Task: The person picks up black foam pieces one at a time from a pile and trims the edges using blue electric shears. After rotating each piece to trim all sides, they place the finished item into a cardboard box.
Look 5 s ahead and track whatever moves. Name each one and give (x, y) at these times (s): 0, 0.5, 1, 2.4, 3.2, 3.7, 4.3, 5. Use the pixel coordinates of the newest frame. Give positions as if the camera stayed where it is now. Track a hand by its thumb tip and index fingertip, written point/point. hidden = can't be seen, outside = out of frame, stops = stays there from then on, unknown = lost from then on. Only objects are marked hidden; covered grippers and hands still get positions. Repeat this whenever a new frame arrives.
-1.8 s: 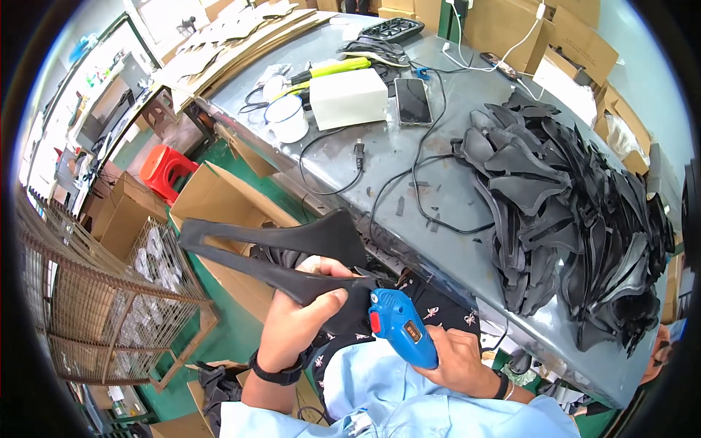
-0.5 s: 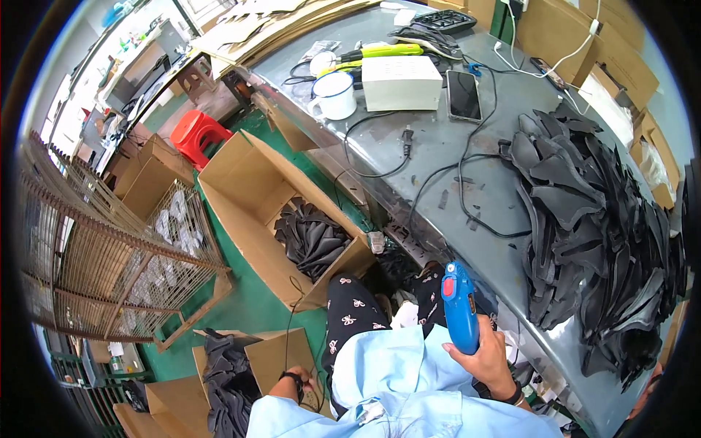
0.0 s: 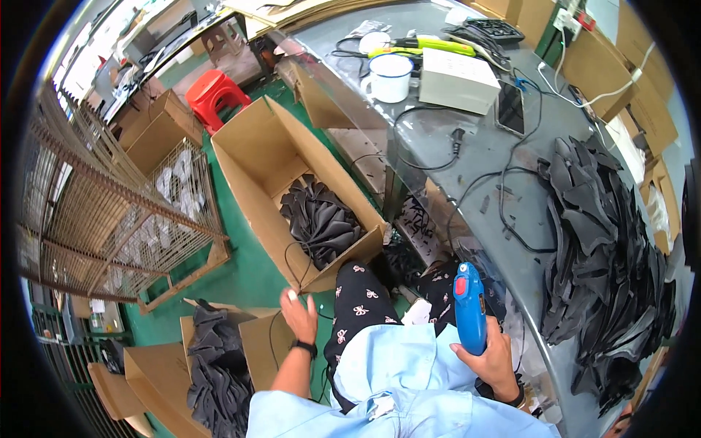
blue electric shears: (470, 309) (460, 302) (464, 304) (448, 332) (462, 314) (454, 311) (444, 311) (547, 313)
large open cardboard box: (294, 195) (294, 195) (292, 195) (268, 266) (293, 224) (296, 226) (320, 231) (320, 231)
left hand: (311, 299)/(295, 289) (276, 318)/(283, 325) (334, 272)/(314, 258) (324, 288)/(313, 283) (324, 284)/(325, 279) (349, 284)/(346, 286) (342, 309)/(346, 311) (557, 217)/(546, 206)
right hand: (452, 349)/(476, 322) (443, 343)/(465, 317) (445, 344)/(470, 315) (431, 372)/(454, 349) (445, 351)/(466, 335) (437, 348)/(457, 330) (433, 348)/(453, 324) (528, 339)/(539, 324)

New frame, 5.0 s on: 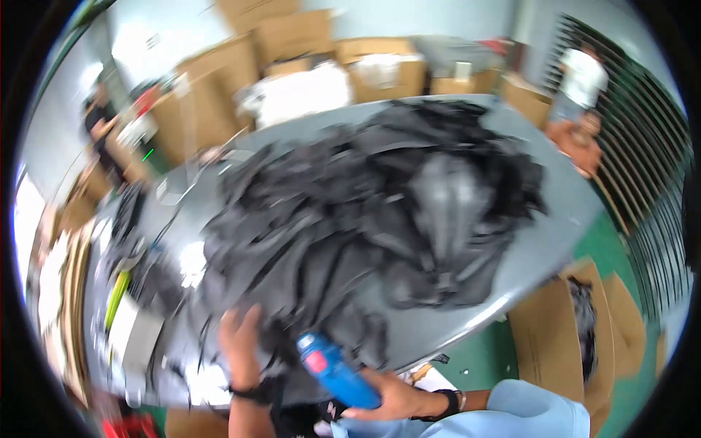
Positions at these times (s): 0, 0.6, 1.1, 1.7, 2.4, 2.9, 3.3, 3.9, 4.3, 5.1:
blue electric shears: (337, 374) (320, 368) outside outside (240, 401) outside hidden hidden hidden outside
black foam piece: (227, 328) (204, 375) outside outside outside outside outside outside stops
left hand: (255, 311)/(247, 311) (169, 423)/(148, 406) outside outside outside outside outside outside outside outside
right hand: (346, 414)/(348, 384) (332, 414)/(333, 376) outside outside outside/(261, 413) outside unknown

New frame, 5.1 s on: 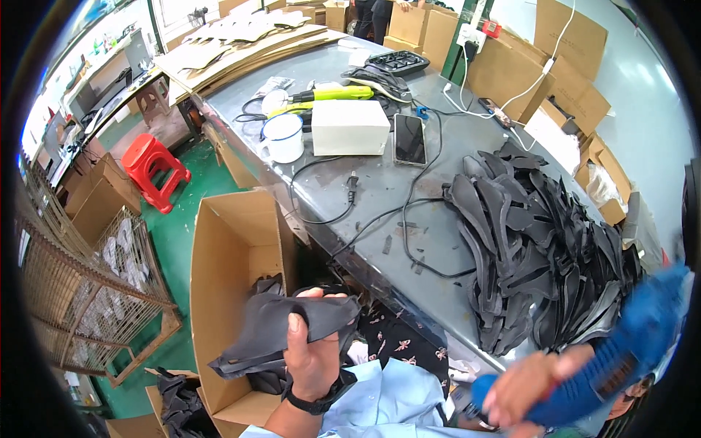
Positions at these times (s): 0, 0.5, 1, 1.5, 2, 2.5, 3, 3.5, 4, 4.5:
blue electric shears: (613, 356) (377, 361) (377, 366) (383, 363) (383, 365) (380, 364) (380, 365) (380, 367) (391, 333) (389, 355)
black foam piece: (283, 328) (269, 338) (276, 342) (265, 325) (280, 334) (276, 335) (260, 290) (301, 311) (320, 315) (293, 354)
left hand: (288, 315)/(312, 290) (264, 341)/(276, 292) (272, 346)/(286, 303) (292, 319)/(309, 296) (323, 343)/(320, 301) (332, 326)/(327, 297) (335, 330)/(343, 308) (374, 329)/(374, 310) (379, 380)/(388, 337) (314, 308)/(312, 285)
right hand: (520, 423)/(506, 410) (369, 408)/(392, 363) (372, 416)/(392, 368) (386, 401)/(402, 366) (387, 401)/(402, 366) (381, 410)/(395, 367) (389, 401)/(400, 367) (384, 418)/(389, 372) (382, 382)/(405, 341) (385, 406)/(402, 360)

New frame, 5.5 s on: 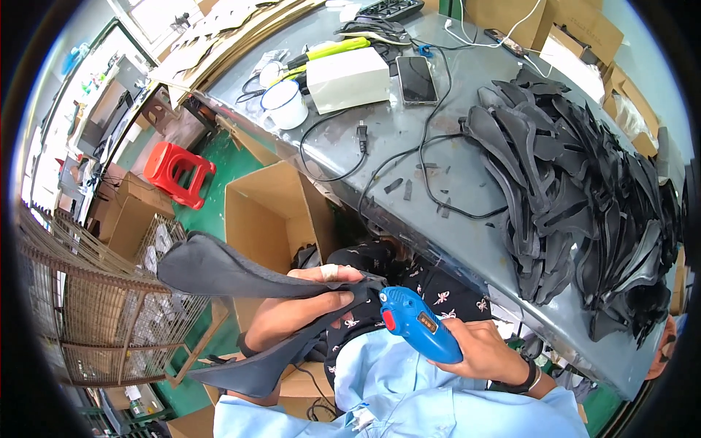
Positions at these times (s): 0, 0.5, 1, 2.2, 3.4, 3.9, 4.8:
blue electric shears: (419, 325) (409, 331) (407, 321) (404, 317) (438, 274) (418, 309) (418, 318)
black foam piece: (268, 307) (271, 301) (299, 281) (331, 299) (337, 274) (307, 278) (307, 238)
left hand: (351, 294)/(361, 279) (371, 300)/(381, 282) (292, 261)/(281, 224) (352, 280)/(345, 251) (342, 287)/(346, 255) (325, 296)/(324, 269) (360, 279)/(357, 265)
right hand: (436, 360)/(440, 327) (431, 365)/(432, 334) (420, 359)/(427, 322) (415, 356)/(427, 320) (420, 332)/(453, 290) (412, 362)/(436, 315) (422, 356)/(439, 320)

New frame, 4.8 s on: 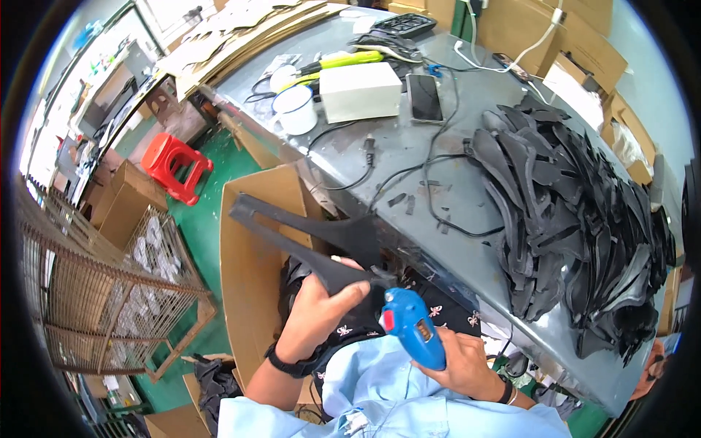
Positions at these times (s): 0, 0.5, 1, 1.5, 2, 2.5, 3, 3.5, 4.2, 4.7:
blue electric shears: (413, 328) (430, 317) (450, 307) (483, 305) (495, 294) (511, 288) (497, 251) (411, 319) (438, 287) (488, 233)
black foam piece: (312, 243) (269, 272) hidden hidden hidden hidden hidden hidden hidden hidden
black foam piece: (509, 169) (509, 169) (509, 169) (513, 163) (482, 157) (464, 162) (435, 293) (377, 244) (401, 281) (400, 315)
left hand: (362, 287)/(359, 273) (269, 276)/(272, 278) (435, 199)/(436, 201) (492, 166)/(485, 167) (486, 187)/(458, 165) (445, 183)/(437, 168) (380, 269)/(420, 271) (321, 305)/(364, 254) (341, 307)/(354, 279) (409, 338)/(437, 310)
right hand: (416, 366)/(434, 331) (421, 361)/(443, 323) (430, 347)/(459, 316) (457, 342)/(484, 321) (463, 330)/(492, 311) (477, 322)/(500, 306) (468, 296)/(499, 265) (399, 372)/(432, 325) (418, 352)/(452, 299) (448, 299)/(474, 257)

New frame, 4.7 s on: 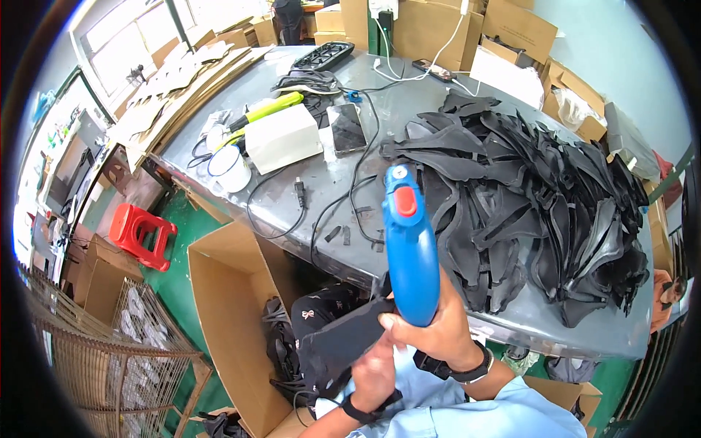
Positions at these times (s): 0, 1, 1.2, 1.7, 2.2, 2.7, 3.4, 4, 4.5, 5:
blue electric shears: (411, 246) (371, 340) (378, 341) (376, 345) (373, 345) (373, 346) (368, 354) (364, 335) (371, 343) (376, 346)
black foam piece: (345, 337) (251, 337) (237, 336) (243, 340) (247, 348) (222, 306) (285, 308) (296, 319) (270, 359) (250, 364)
left hand: (363, 356)/(389, 325) (258, 321)/(284, 291) (260, 316)/(281, 290) (294, 317)/(294, 294) (300, 320)/(287, 295) (316, 319)/(314, 297) (353, 320)/(354, 305) (317, 333)/(345, 292) (284, 317)/(274, 291) (305, 326)/(303, 303)
right hand: (385, 315)/(405, 272) (377, 389)/(390, 341) (386, 383)/(396, 341) (390, 380)/(393, 342) (382, 390)/(389, 346) (388, 382)/(395, 347) (384, 406)/(379, 356) (373, 388)/(379, 339) (384, 393)/(389, 344) (392, 394)/(393, 349)

